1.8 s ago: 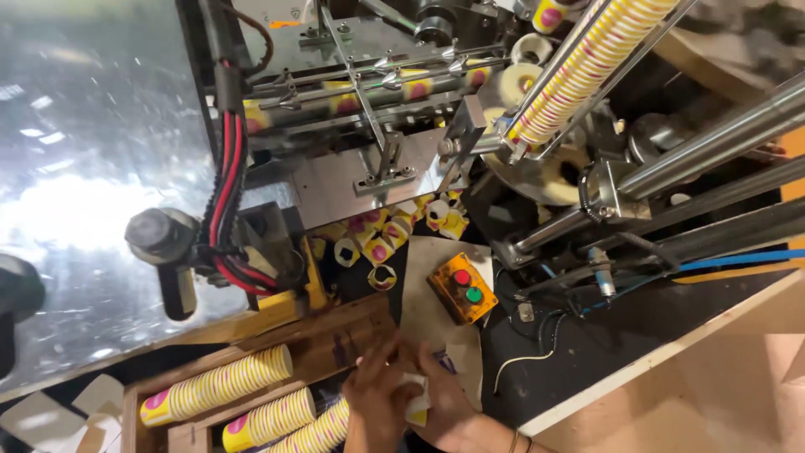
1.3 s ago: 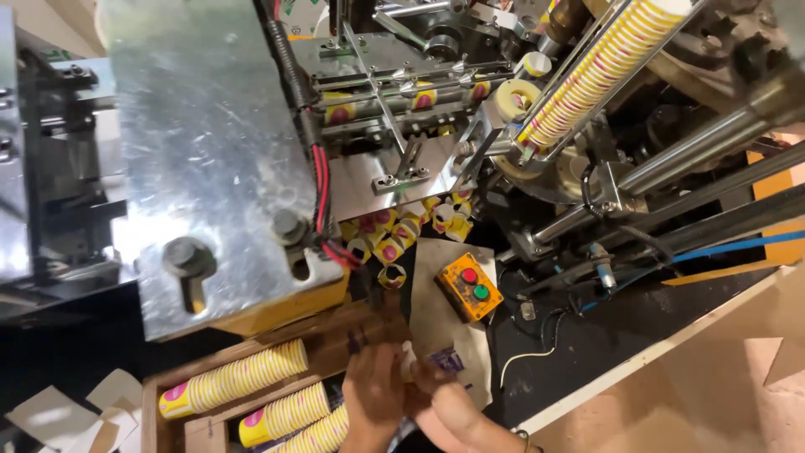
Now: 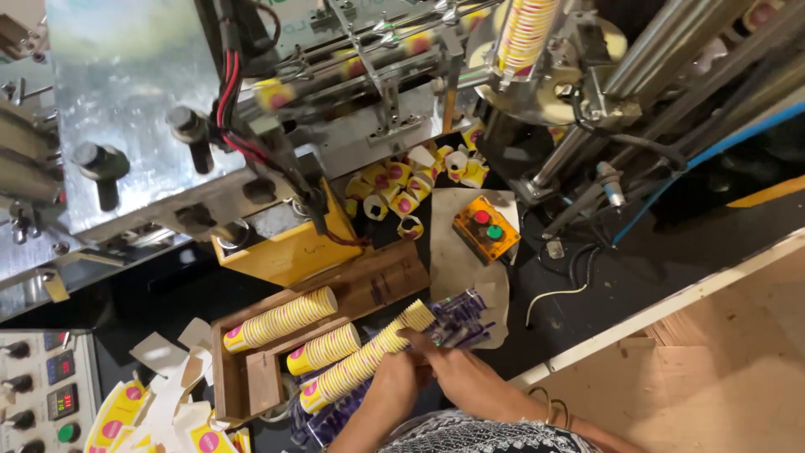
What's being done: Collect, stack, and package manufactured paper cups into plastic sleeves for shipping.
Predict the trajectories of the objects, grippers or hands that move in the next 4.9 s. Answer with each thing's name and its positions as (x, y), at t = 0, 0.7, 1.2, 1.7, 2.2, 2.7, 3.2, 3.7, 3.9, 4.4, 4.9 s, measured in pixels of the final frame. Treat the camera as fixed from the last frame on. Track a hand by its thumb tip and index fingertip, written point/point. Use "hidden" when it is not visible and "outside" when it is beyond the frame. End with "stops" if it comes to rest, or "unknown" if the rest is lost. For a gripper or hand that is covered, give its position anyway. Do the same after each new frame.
crumpled yellow paper cup: (434, 346) (436, 366) (394, 403) (347, 443) (322, 442) (296, 435) (227, 419) (216, 437) (212, 444) (191, 448) (191, 448)
left hand: (426, 372)/(426, 363) (415, 378)/(423, 358) (401, 418)/(406, 383) outside/(348, 452) outside/(318, 433) (272, 445)/(281, 422) (187, 446)/(190, 426) outside outside (340, 445)/(346, 424) (345, 437)/(344, 429)
right hand: (447, 371)/(408, 327) (434, 350)/(436, 377) (416, 396)/(419, 404) outside outside/(301, 448) (276, 452)/(268, 441) outside outside/(310, 446) (361, 450)/(360, 431) (420, 410)/(412, 380) (421, 391)/(418, 381)

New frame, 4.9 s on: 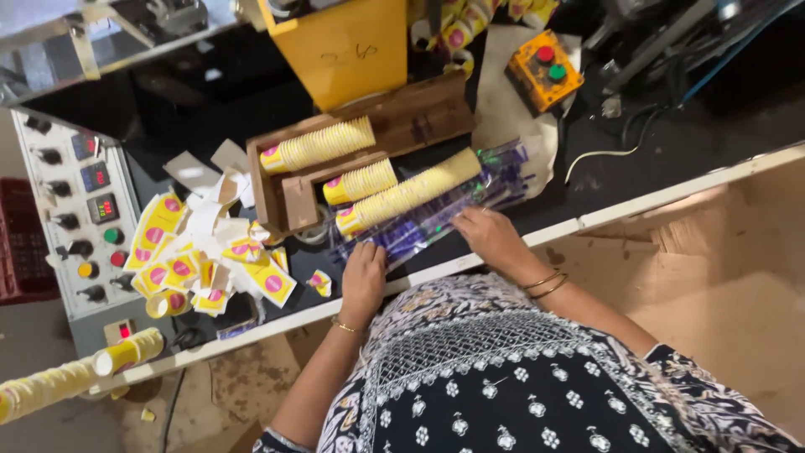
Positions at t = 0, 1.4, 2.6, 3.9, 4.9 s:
clear plastic sleeve with purple print: (428, 226) (439, 206) (366, 254) (467, 271) (590, 371)
left hand: (383, 263)/(382, 256) (335, 226)/(321, 199) (360, 250)/(266, 200) (450, 301)/(444, 278) (587, 370)/(585, 362)
right hand: (459, 230)/(457, 220) (456, 188)/(467, 156) (392, 246)/(401, 228) (448, 329)/(454, 312) (606, 368)/(605, 354)

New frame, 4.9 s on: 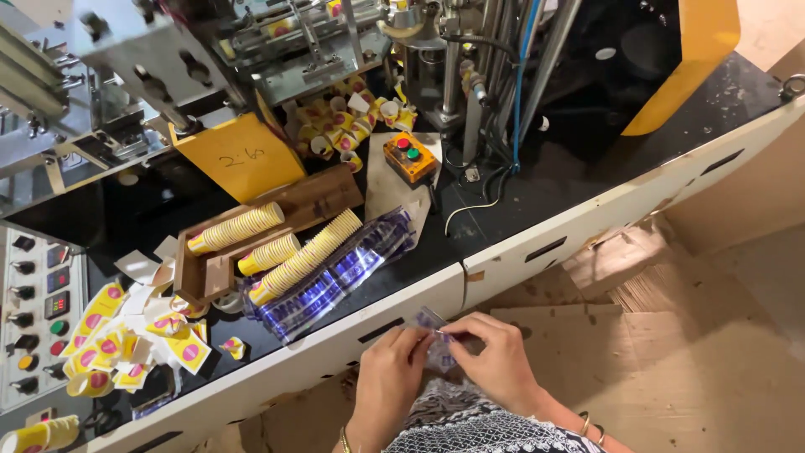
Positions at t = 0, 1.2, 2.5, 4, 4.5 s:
long stack of yellow paper cups: (306, 259) (306, 259) (280, 228) (316, 307) (302, 300)
clear plastic sleeve with purple print: (436, 346) (493, 310) (367, 244) (325, 147) (340, 164)
left hand: (429, 342)/(425, 334) (397, 343)/(393, 325) (231, 250)/(225, 221) (309, 224)/(307, 194) (295, 220)/(291, 182)
right hand: (451, 343)/(446, 329) (475, 283)/(469, 284) (374, 233)/(369, 240) (309, 180)/(304, 176) (321, 206)/(325, 188)

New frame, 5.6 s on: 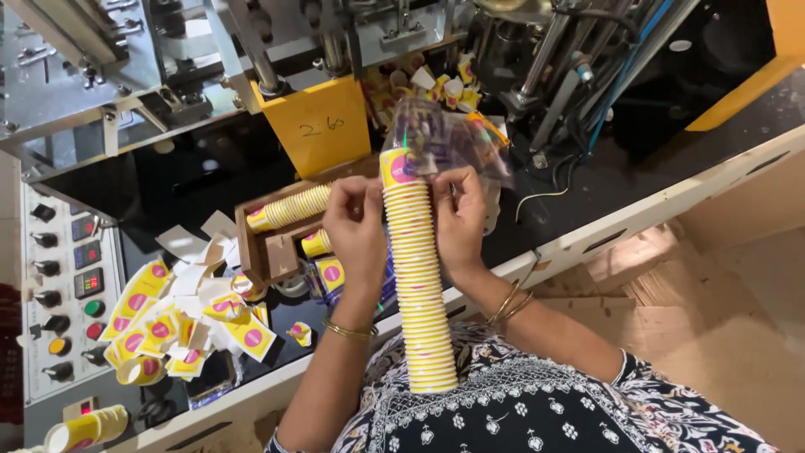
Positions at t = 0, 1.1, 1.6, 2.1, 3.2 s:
long stack of yellow paper cups: (418, 274) (544, 323) (639, 339) (560, 362) (421, 399)
clear plastic sleeve with purple print: (447, 145) (544, 320) (642, 342) (574, 355) (421, 391)
left hand: (380, 187)/(374, 189) (547, 308)/(538, 303) (635, 309)/(655, 305) (548, 350)/(549, 341) (415, 385)/(414, 374)
right hand: (436, 180)/(436, 185) (564, 331)/(583, 326) (658, 333)/(660, 334) (603, 343)/(607, 345) (432, 394)/(426, 383)

